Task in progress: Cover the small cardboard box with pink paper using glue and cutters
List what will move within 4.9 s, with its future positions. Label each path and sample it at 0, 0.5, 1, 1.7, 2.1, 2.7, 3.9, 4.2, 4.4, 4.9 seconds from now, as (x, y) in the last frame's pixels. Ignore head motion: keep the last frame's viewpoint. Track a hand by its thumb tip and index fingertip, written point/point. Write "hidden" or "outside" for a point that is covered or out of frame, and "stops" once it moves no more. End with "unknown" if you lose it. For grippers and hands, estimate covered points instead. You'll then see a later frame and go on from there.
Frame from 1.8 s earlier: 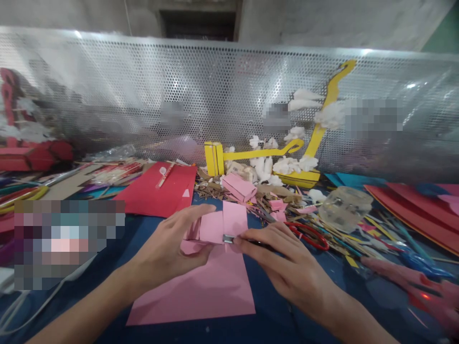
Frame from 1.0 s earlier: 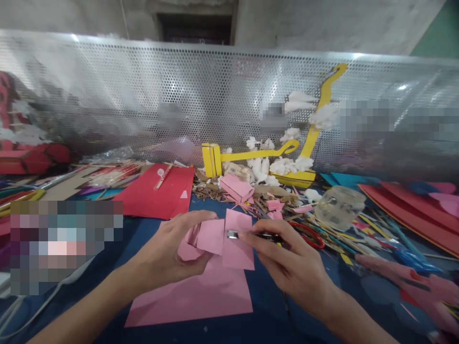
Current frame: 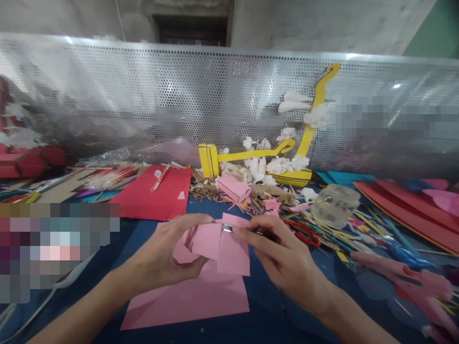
small cardboard box partly covered in pink paper: (204, 242) (203, 236) (202, 230) (201, 227) (205, 236) (206, 239) (204, 229) (198, 224) (199, 228) (197, 224)
black craft knife: (250, 232) (249, 229) (253, 231) (246, 238) (249, 228) (250, 227) (251, 239) (255, 228) (245, 239) (243, 241)
left hand: (200, 253)/(209, 219) (200, 247)/(206, 214) (202, 244)/(201, 209) (201, 240)/(200, 207) (203, 247)/(205, 213) (204, 250)/(207, 216) (206, 243)/(202, 208) (198, 224)/(191, 199) (193, 210)/(187, 195) (187, 202)/(197, 200)
right hand: (258, 238)/(236, 233) (258, 237)/(234, 232) (259, 239)/(234, 234) (253, 247)/(226, 240) (254, 238)/(230, 231) (253, 237)/(229, 227) (261, 247)/(229, 241) (256, 231)/(240, 224) (250, 235)/(234, 233) (251, 234)/(237, 229)

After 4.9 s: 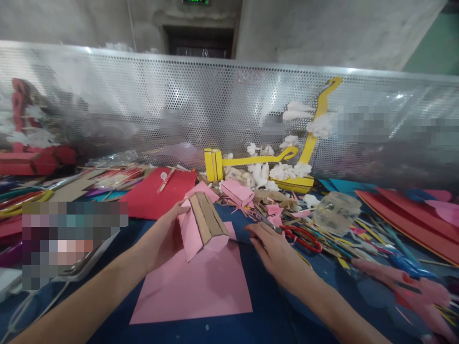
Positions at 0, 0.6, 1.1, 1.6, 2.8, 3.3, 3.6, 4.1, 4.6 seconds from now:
small cardboard box partly covered in pink paper: (203, 225) (196, 221) (192, 219) (187, 222) (191, 237) (192, 240) (192, 241) (188, 229) (186, 223)
scissors with red and yellow handles: (289, 232) (283, 236) (289, 204) (262, 222) (252, 227) (254, 231) (252, 231) (255, 234) hidden
left hand: (194, 203)/(203, 202) (195, 202)/(200, 204) (186, 199)/(199, 205) (184, 202)/(200, 210) (195, 209)/(210, 223) (199, 213)/(208, 228) (197, 211)/(209, 225) (190, 203)/(207, 215) (185, 200)/(203, 211)
right hand: (254, 237)/(241, 232) (286, 243)/(287, 238) (285, 213)/(290, 202) (258, 229)/(259, 214) (251, 235)/(254, 232) (247, 244)/(255, 234) (247, 241)/(252, 233) (242, 242)/(258, 244) unknown

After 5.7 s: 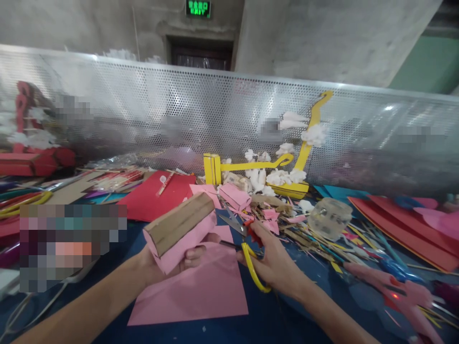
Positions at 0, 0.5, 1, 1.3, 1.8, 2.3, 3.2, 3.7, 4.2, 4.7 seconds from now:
small cardboard box partly covered in pink paper: (181, 232) (192, 250) (193, 251) (192, 254) (192, 250) (192, 253) (197, 254) (197, 252) (196, 249) (195, 245)
scissors with red and yellow handles: (245, 239) (242, 240) (240, 240) (239, 241) (241, 239) (247, 243) (245, 237) (246, 236) (262, 228) (247, 237)
left hand: (193, 226)/(209, 231) (198, 229)/(221, 247) (199, 224)/(228, 249) (199, 223)/(227, 251) (196, 222)/(225, 243) (195, 227)/(221, 247) (200, 225)/(226, 240) (201, 224)/(225, 243) unknown
right hand: (238, 249)/(245, 241) (238, 251)/(241, 246) (235, 253)/(239, 249) (238, 251)/(243, 253) (243, 251)/(250, 255) (237, 261)/(242, 243) (244, 247)/(243, 240) (241, 244)/(247, 249) (249, 240)/(248, 231) (247, 247)/(248, 241)

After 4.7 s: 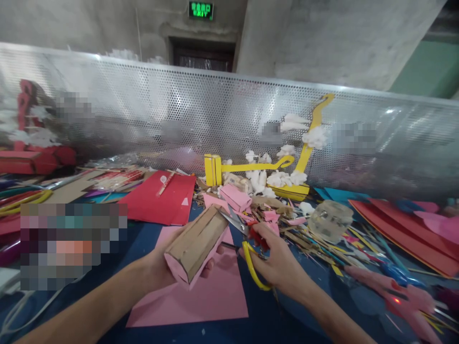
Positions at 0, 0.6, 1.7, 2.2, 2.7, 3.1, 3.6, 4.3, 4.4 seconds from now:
right hand: (248, 248)/(249, 242) (248, 246)/(252, 251) (243, 255)/(246, 241) (245, 248)/(250, 246) (249, 245)/(256, 251) (247, 252)/(251, 242) (244, 251)/(245, 242) (240, 252)/(258, 256) (239, 251)/(258, 255)

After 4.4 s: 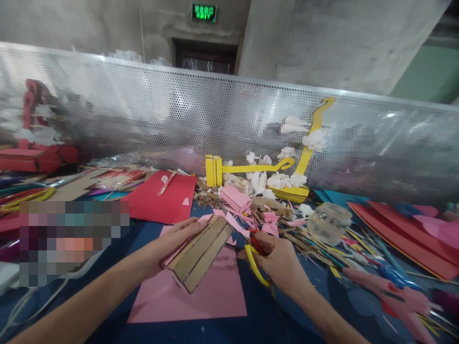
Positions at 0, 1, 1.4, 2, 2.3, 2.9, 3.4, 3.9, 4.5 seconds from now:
small cardboard box partly covered in pink paper: (199, 252) (198, 247) (199, 252) (197, 252) (199, 250) (200, 241) (200, 241) (200, 239) (203, 235)
left hand: (208, 220)/(212, 227) (207, 221)/(210, 230) (211, 225)/(215, 236) (210, 225)/(210, 232) (208, 224)/(203, 227) (208, 231)/(205, 213) (210, 240)/(206, 209) (209, 239)/(206, 206) (209, 243)/(208, 211)
right hand: (238, 251)/(257, 255) (246, 249)/(246, 238) (248, 254)/(247, 250) (241, 253)/(254, 257) (241, 246)/(254, 248) (248, 245)/(248, 238) (251, 251)/(247, 238) (252, 250)/(251, 246) (256, 250)/(251, 250)

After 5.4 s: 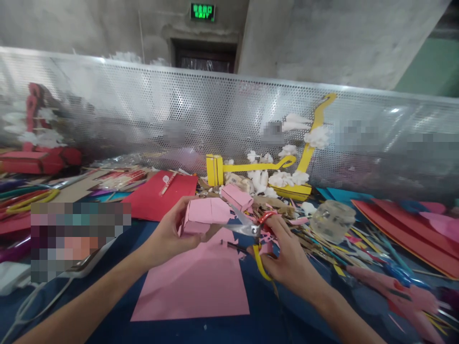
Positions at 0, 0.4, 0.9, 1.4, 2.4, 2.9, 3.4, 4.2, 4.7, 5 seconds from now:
small cardboard box partly covered in pink paper: (204, 219) (201, 220) (196, 228) (200, 244) (202, 247) (201, 246) (199, 242) (201, 240) (200, 232) (203, 223)
scissors with red and yellow handles: (257, 234) (258, 229) (268, 215) (250, 235) (249, 239) (250, 238) (248, 240) (256, 232) (257, 234) (253, 237)
left hand: (209, 236)/(207, 204) (206, 228)/(203, 202) (202, 212)/(202, 214) (211, 229)/(208, 214) (211, 236)/(205, 215) (211, 237)/(209, 214) (208, 243)/(211, 214) (209, 238)/(208, 207) (208, 222)/(206, 205) (211, 235)/(206, 208)
right hand: (259, 244)/(256, 227) (260, 238)/(260, 222) (269, 228)/(270, 215) (256, 248)/(252, 228) (256, 250)/(250, 237) (256, 252)/(249, 234) (255, 252)/(247, 238) (254, 244)/(256, 243) (253, 247)/(257, 230) (260, 246)/(258, 232)

